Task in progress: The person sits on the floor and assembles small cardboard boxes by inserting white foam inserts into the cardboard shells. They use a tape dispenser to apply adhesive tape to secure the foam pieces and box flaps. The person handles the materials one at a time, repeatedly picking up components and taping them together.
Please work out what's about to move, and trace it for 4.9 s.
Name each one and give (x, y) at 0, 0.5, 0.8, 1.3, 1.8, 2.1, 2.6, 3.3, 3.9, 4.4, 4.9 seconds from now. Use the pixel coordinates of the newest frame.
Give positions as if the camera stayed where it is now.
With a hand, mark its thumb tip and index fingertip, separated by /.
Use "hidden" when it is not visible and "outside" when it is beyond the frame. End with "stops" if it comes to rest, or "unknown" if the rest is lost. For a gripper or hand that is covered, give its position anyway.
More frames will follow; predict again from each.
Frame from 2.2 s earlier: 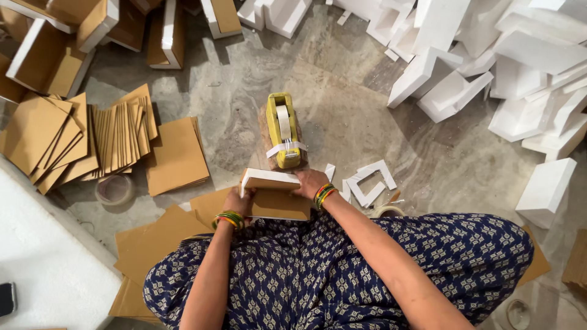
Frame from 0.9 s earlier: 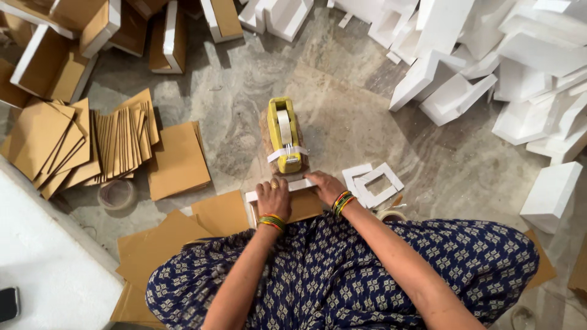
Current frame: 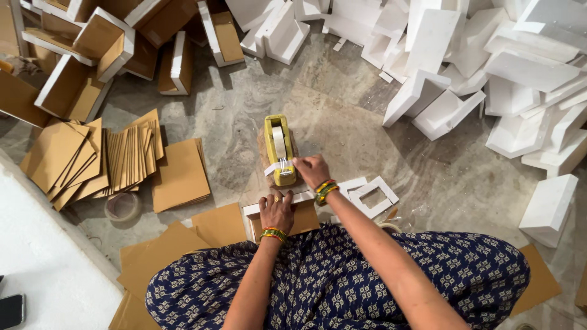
taped cardboard and foam corner piece: (284, 213) (276, 212) (275, 210) (275, 217) (274, 217) (275, 219) (277, 218) (276, 215) (277, 216) (277, 217) (298, 209)
left hand: (294, 206)/(290, 191) (288, 203)/(284, 190) (287, 206)/(281, 190) (297, 206)/(281, 195) (292, 210)/(281, 197) (295, 210)/(282, 197) (299, 213)/(287, 201) (297, 210)/(285, 197) (300, 209)/(295, 190) (300, 212)/(287, 191) (273, 211)/(270, 192)
right hand: (294, 163)/(298, 165) (300, 207)/(302, 204) (301, 214)/(300, 210) (316, 207)/(313, 207) (307, 178)/(313, 179) (309, 178)/(308, 180) (293, 190)/(298, 190) (354, 171)/(350, 159) (352, 186)/(353, 179) (366, 179)/(377, 156) (321, 198)/(312, 187)

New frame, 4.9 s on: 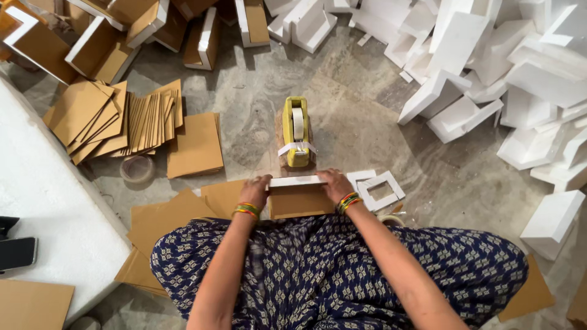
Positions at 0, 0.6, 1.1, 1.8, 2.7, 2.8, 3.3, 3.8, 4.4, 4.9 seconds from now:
taped cardboard and foam corner piece: (299, 195) (303, 200) (308, 197) (311, 200) (308, 210) (306, 204) (299, 196) (293, 190) (288, 195) (292, 195)
left hand: (275, 195)/(273, 176) (280, 191)/(275, 180) (281, 191)/(277, 179) (287, 196)/(283, 181) (294, 201)/(288, 181) (295, 201)/(291, 180) (292, 199)/(283, 181) (288, 186)/(286, 168) (295, 190)/(292, 171) (255, 171)/(267, 178)
right hand: (322, 187)/(315, 175) (301, 149)/(304, 145) (291, 205)/(292, 199) (297, 203)/(299, 200) (298, 185)/(304, 183) (299, 185)/(305, 183) (296, 193)/(298, 179) (362, 177)/(360, 171) (314, 193)/(316, 180) (304, 194)/(308, 181)

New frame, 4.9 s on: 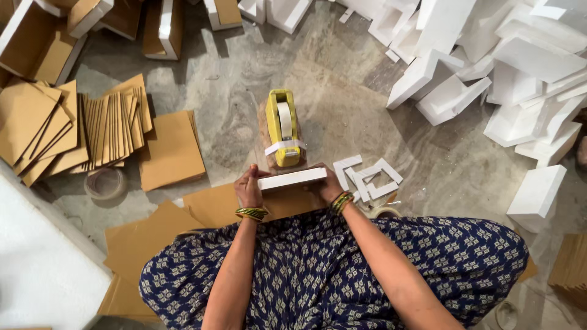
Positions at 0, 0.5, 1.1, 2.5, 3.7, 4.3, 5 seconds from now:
taped cardboard and foam corner piece: (292, 191) (276, 196) (269, 201) (270, 201) (269, 199) (293, 189) (309, 194)
left hand: (252, 170)/(264, 175) (288, 189)/(279, 172) (289, 192)/(280, 175) (299, 193)/(283, 179) (298, 190)/(283, 176) (258, 169)/(253, 159) (291, 193)/(288, 177)
right hand: (304, 188)/(307, 174) (298, 187)/(299, 173) (317, 172)/(305, 165) (296, 197)/(295, 192) (304, 187)/(297, 173) (314, 192)/(319, 173) (294, 140)/(297, 140)

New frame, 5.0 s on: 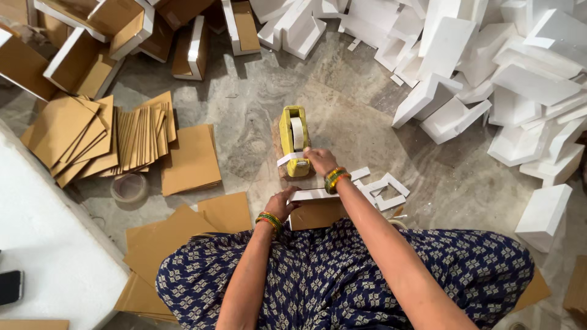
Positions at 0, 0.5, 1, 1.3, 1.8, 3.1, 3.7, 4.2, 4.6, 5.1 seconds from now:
taped cardboard and foam corner piece: (317, 207) (322, 207) (321, 210) (321, 207) (319, 213) (323, 214) (288, 132) hidden hidden hidden
white L-shaped foam insert: (423, 99) (423, 99) (423, 99) (423, 99) (423, 99) (423, 99) (423, 99) (414, 107) (405, 120) (301, 217)
small creased brown cardboard sheet: (190, 159) (190, 159) (190, 159) (190, 159) (190, 159) (190, 159) (190, 159) (188, 155) (190, 159) (261, 195)
left hand: (300, 205)/(298, 190) (294, 206)/(296, 190) (300, 211)/(296, 193) (300, 207)/(294, 193) (298, 209)/(296, 199) (292, 212)/(302, 195) (231, 188)/(215, 172) (214, 176)/(205, 171) (143, 174)/(147, 178) (225, 182)/(226, 194)
right hand: (305, 155)/(307, 156) (302, 227)/(302, 222) (297, 216)/(298, 216) (305, 215)/(307, 215) (299, 188)/(304, 190) (317, 201)/(316, 190) (317, 94)/(328, 91) (395, 95)/(412, 83) (416, 134)/(420, 115) (343, 195)/(330, 186)

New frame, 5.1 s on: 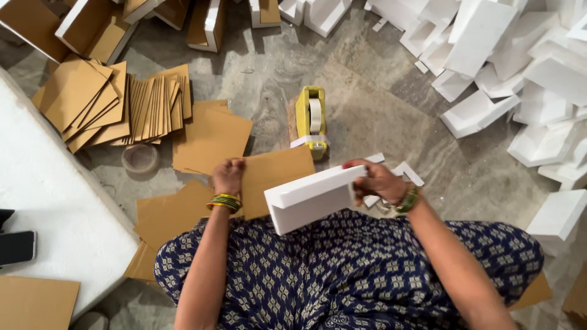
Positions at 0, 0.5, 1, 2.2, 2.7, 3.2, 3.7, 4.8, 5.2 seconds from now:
white L-shaped foam insert: (314, 198) (303, 217) (312, 213) (305, 193) (305, 190) (296, 178) (295, 177) (300, 187) (305, 176)
small creased brown cardboard sheet: (273, 174) (289, 189) (299, 185) (228, 151) (308, 192) (299, 188) (297, 191) (301, 201) (305, 190)
left hand: (238, 159)/(238, 171) (253, 171)/(272, 177) (281, 223)/(277, 168) (198, 164)/(196, 156) (278, 197)/(272, 189) (269, 192)/(256, 180) (266, 188)/(263, 172) (212, 204)/(188, 194) (215, 200)/(182, 192)
right hand: (357, 180)/(345, 170) (341, 199)/(330, 187) (349, 191)/(337, 182) (327, 183)/(330, 168) (328, 193)/(333, 186) (321, 183)/(333, 174) (316, 184)/(325, 172) (318, 192)/(322, 174) (322, 186)/(332, 170)

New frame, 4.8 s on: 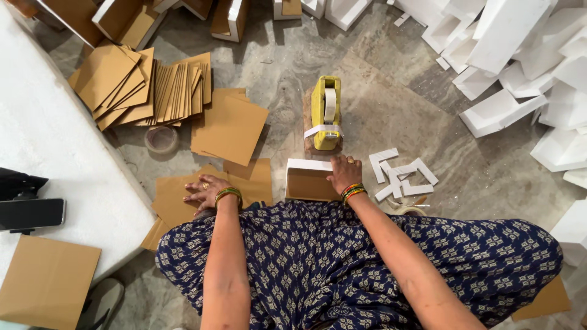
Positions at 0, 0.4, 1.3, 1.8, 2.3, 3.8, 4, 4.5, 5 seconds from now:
white L-shaped foam insert: (310, 171) (315, 160) (322, 149) (298, 170) (296, 170) (284, 176) (285, 174) (290, 169) (308, 159)
small creased brown cardboard sheet: (311, 184) (313, 173) (327, 163) (299, 172) (297, 173) (288, 193) (288, 193) (293, 190) (309, 181)
large brown cardboard sheet: (193, 199) (190, 194) (284, 168) (270, 185) (270, 183) (273, 147) (281, 150) (290, 153) (310, 149)
left hand: (225, 185)/(203, 175) (228, 180)/(197, 171) (251, 168)/(249, 157) (260, 185)/(258, 178) (262, 187)/(260, 174) (233, 157)/(260, 155) (239, 155)/(265, 154) (268, 183)/(272, 163) (275, 173)/(278, 152)
right hand: (329, 178)/(334, 160) (333, 172)/(344, 156) (346, 164)/(359, 148) (315, 177)/(326, 167) (308, 180)/(324, 171) (311, 178)/(313, 164) (313, 178)/(313, 162) (311, 179)/(317, 156) (336, 166)/(341, 145)

